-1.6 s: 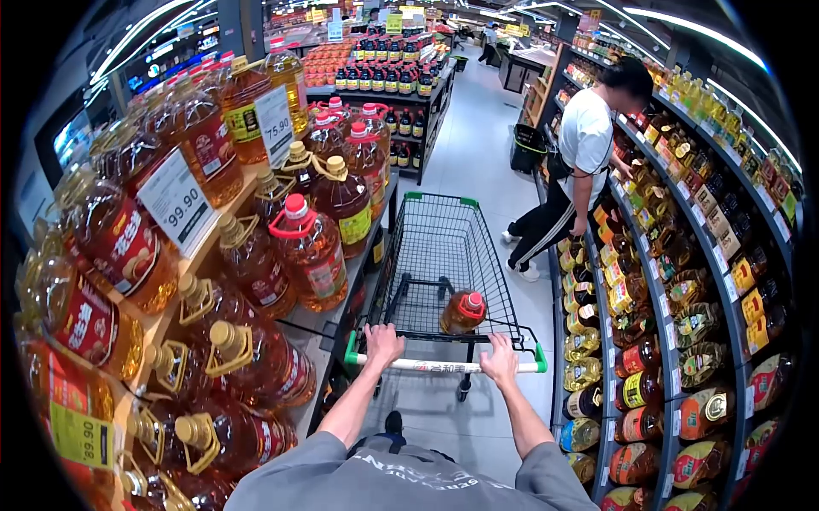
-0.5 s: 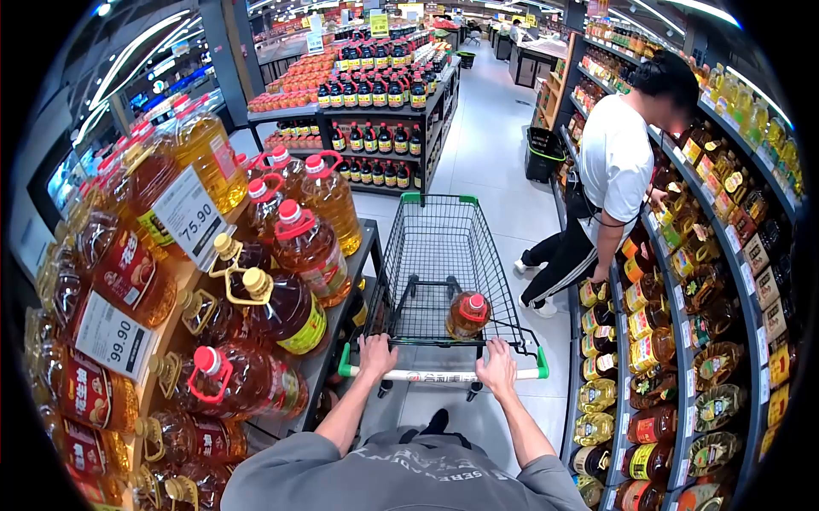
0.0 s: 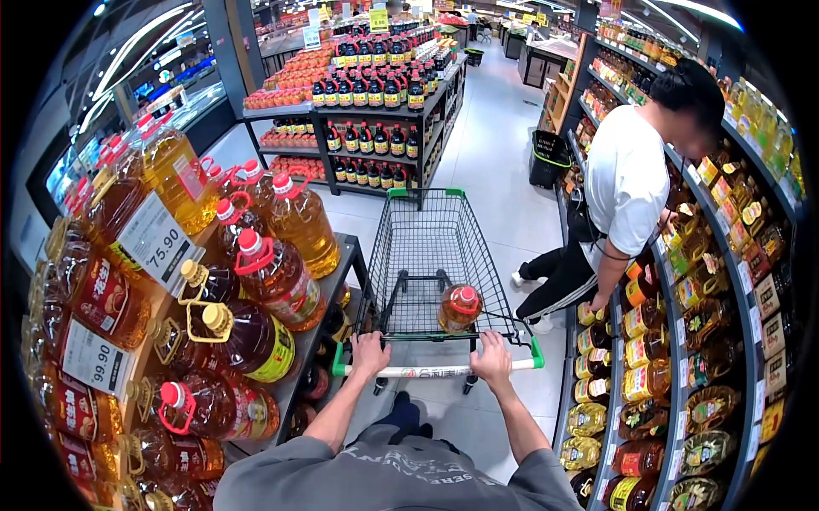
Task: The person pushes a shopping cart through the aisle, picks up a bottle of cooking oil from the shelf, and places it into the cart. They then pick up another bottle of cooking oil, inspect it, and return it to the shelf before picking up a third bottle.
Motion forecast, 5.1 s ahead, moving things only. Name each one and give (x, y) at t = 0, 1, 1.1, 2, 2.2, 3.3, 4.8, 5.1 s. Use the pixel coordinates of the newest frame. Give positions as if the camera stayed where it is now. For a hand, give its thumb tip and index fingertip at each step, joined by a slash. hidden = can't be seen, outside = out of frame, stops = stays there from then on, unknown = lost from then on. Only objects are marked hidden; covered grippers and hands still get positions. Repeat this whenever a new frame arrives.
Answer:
wire shopping cart with green trim: (431, 277) (421, 214) (419, 210) (395, 186) (387, 180) (335, 172) (273, 170) (259, 173)
left hand: (389, 345)/(380, 335) (399, 270)/(390, 260) (401, 265)/(392, 255) (423, 228)/(407, 222) (421, 219)/(404, 214) (384, 186)/(367, 188) (292, 171)/(281, 176) (278, 178)/(266, 184)
right hand: (476, 351)/(483, 334) (475, 261)/(476, 247) (475, 253)/(476, 240) (467, 188)/(460, 179) (459, 176)/(451, 169) (399, 144)/(392, 141) (311, 147)/(306, 146) (296, 149)/(291, 148)

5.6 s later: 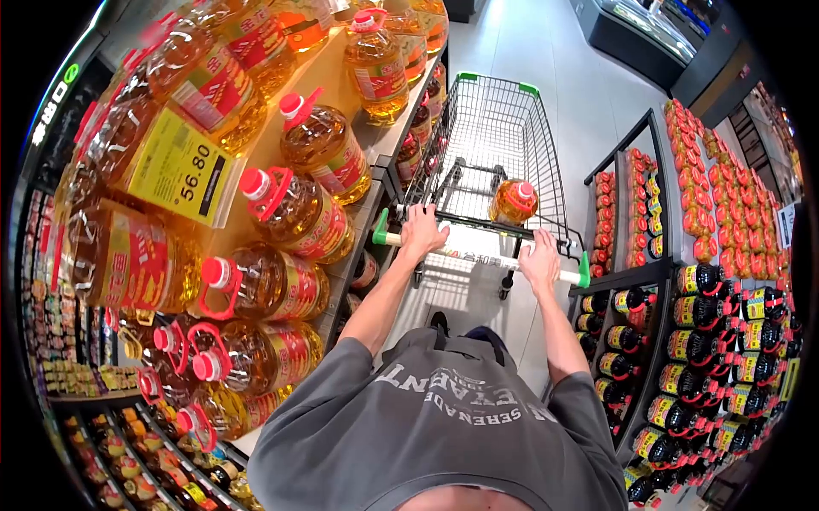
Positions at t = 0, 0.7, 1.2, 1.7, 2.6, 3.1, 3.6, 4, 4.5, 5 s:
wire shopping cart with green trim: (489, 172) (505, 122) (522, 114) (525, 103) (484, 82) stops
golden cooking oil bottle with red cap: (513, 202) (513, 202) (513, 202) (513, 202) (527, 199) (536, 211) (548, 198) (593, 152) (556, 168) (497, 177)
left hand: (446, 228)/(430, 207) (457, 170)/(445, 153) (465, 152)/(456, 137) (464, 136)/(456, 128) (509, 133)/(510, 140) (511, 152)/(518, 160) (505, 149)/(512, 162) (498, 93)/(513, 100) (478, 96)/(494, 108) (456, 123)/(474, 131)
right hand: (529, 248)/(537, 232) (534, 188)/(541, 178) (540, 168)/(545, 169) (542, 159)/(547, 160) (520, 140)/(524, 139) (517, 139)/(523, 149) (525, 95)/(531, 96) (562, 9)/(558, 16) outside outside/(511, 10)

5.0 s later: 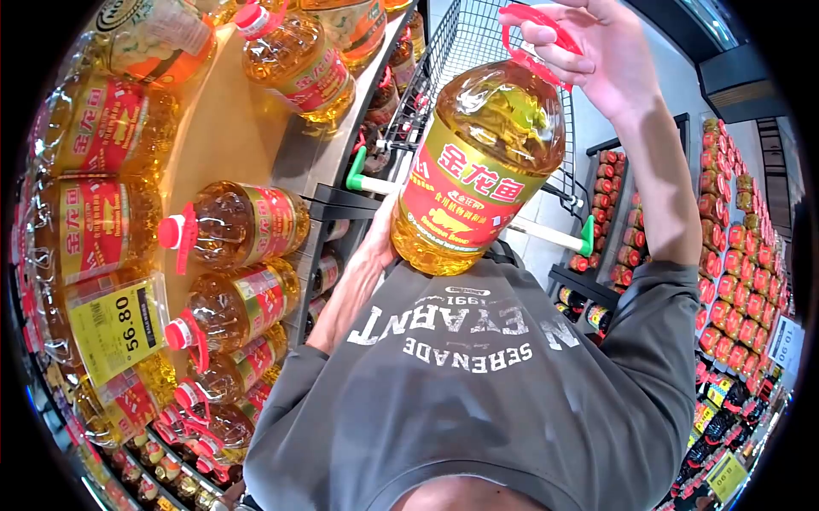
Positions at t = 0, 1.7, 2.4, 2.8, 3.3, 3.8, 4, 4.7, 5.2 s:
golden cooking oil bottle with red cap: (480, 164) (486, 146) (482, 147) (482, 147) (479, 150) (479, 150) (479, 151) (471, 154) (430, 139)
right hand: outside/(522, 14) (508, 23)/(498, 37) (503, 22)/(496, 22) (499, 30)/(498, 30) (499, 32)/(499, 27) (498, 31)/(496, 30) (499, 31)/(494, 34) (487, 14)/(482, 26) outside

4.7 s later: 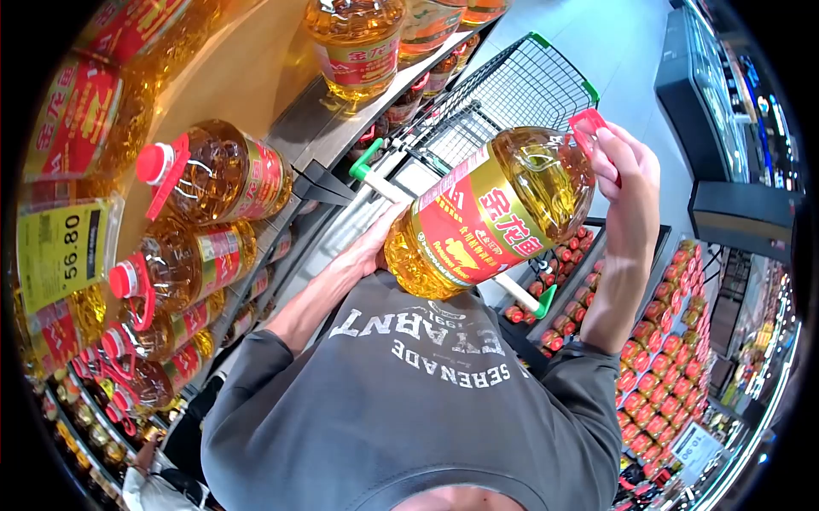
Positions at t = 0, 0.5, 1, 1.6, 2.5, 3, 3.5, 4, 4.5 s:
wire shopping cart with green trim: (493, 109) (493, 109) (493, 109) (493, 109) (493, 109) (493, 109) (493, 109) (522, 144) (514, 140)
golden cooking oil bottle with red cap: (493, 211) (471, 188) (328, 84) (278, 93) (285, 89) (280, 93) (288, 95) stops
left hand: (406, 196)/(430, 209) (373, 197)/(402, 209) (283, 148)/(308, 123) (312, 145)/(291, 130) (282, 145)/(315, 117) (274, 142)/(320, 120) (345, 139)/(363, 134) (438, 142)/(437, 132) (453, 172)/(449, 155)
right hand: (602, 125)/(582, 122) (642, 87)/(582, 80) outside (210, 68)/(252, 65) (239, 59)/(252, 21) (225, 64)/(249, 33) (328, 46)/(341, 22) (495, 232)/(514, 223) (504, 242)/(518, 234)

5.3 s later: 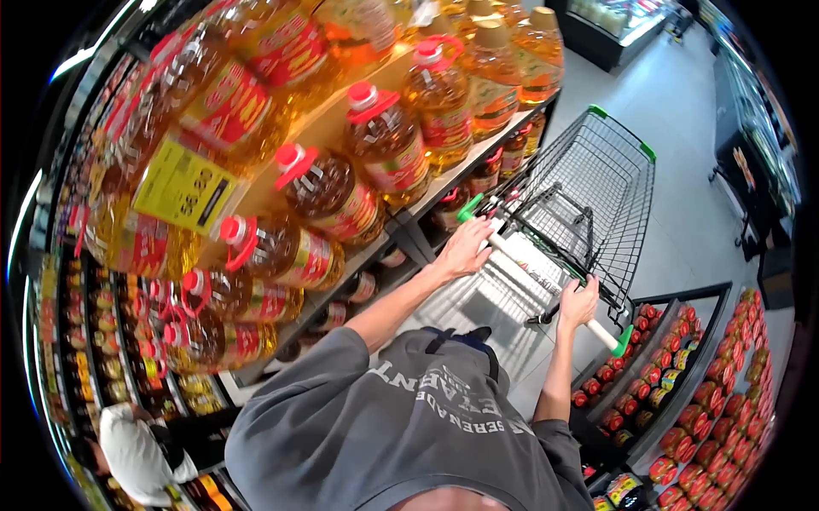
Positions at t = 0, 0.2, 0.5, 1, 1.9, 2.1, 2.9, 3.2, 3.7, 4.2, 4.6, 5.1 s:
large cooking oil bottle with red and gold label: hidden (360, 289) (360, 289) (360, 289) (360, 289) (348, 288) (356, 288) (356, 289) (365, 289) (359, 280) (353, 274) (352, 269)
left hand: (489, 249)/(492, 231) (426, 269)/(420, 253) (323, 337)/(316, 332) (301, 364)/(297, 360) (355, 322)/(348, 316) (353, 309)/(343, 304) (372, 307)/(344, 303) (377, 304)/(344, 303) (375, 308)/(350, 292) (367, 302)/(348, 291) (356, 302)/(345, 293) (351, 301)/(345, 293)
right hand: (577, 281)/(591, 277) (513, 249)/(528, 234) (347, 298)/(346, 279) (332, 356)/(331, 338) (347, 274)/(347, 265) (327, 267)/(327, 258) (325, 280)/(318, 276) (325, 282)/(319, 277) (330, 302)/(333, 279) (317, 278)/(314, 258) (311, 259)/(308, 242) (309, 249)/(307, 234)

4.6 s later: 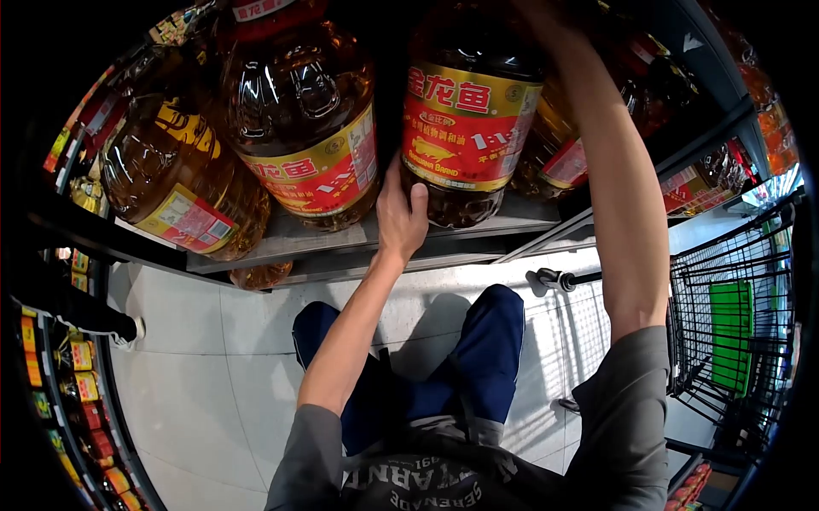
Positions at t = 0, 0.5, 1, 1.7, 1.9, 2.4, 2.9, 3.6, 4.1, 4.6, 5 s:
left hand: (427, 184)/(401, 149) (407, 174)/(397, 152) (406, 177)/(399, 154) (409, 177)/(400, 154) (409, 176)/(400, 154) (412, 177)/(398, 155) (426, 188)/(391, 154) (467, 223)/(403, 157) stops

